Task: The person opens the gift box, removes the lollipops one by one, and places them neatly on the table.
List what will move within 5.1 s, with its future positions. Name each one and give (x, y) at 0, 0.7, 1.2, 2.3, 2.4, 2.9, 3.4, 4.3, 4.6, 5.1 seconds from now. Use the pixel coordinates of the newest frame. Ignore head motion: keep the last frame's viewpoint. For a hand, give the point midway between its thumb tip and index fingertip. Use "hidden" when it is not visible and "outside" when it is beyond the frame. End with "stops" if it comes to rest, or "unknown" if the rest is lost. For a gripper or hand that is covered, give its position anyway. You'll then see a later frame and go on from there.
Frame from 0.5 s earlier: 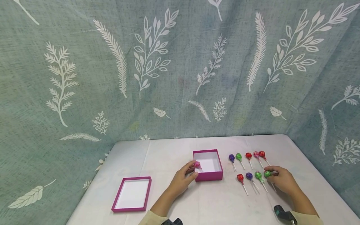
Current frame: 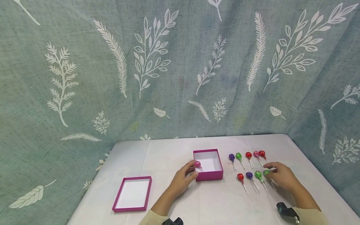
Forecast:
pink lollipop: (197, 164) (197, 164) (197, 164) (197, 164) (198, 164) (198, 164) (200, 162) (204, 157) (205, 155) (207, 155)
right hand: (257, 171) (228, 166) (211, 161) (189, 163) (189, 163) (189, 164) (191, 163) (195, 157) (196, 155) (198, 155)

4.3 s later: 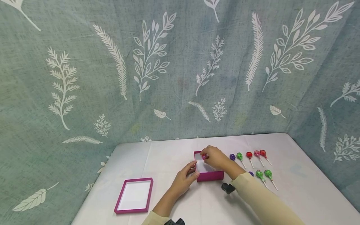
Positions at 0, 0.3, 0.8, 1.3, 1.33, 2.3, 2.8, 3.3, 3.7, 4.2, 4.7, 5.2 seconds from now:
pink lollipop: (205, 157) (206, 155) (207, 155) (215, 156) (216, 156) (237, 160) (250, 164) (262, 166) (270, 168) (275, 171) stops
right hand: (195, 158) (196, 156) (198, 156) (206, 157) (206, 157) (228, 160) (240, 164) (253, 166) (261, 168) (266, 170) stops

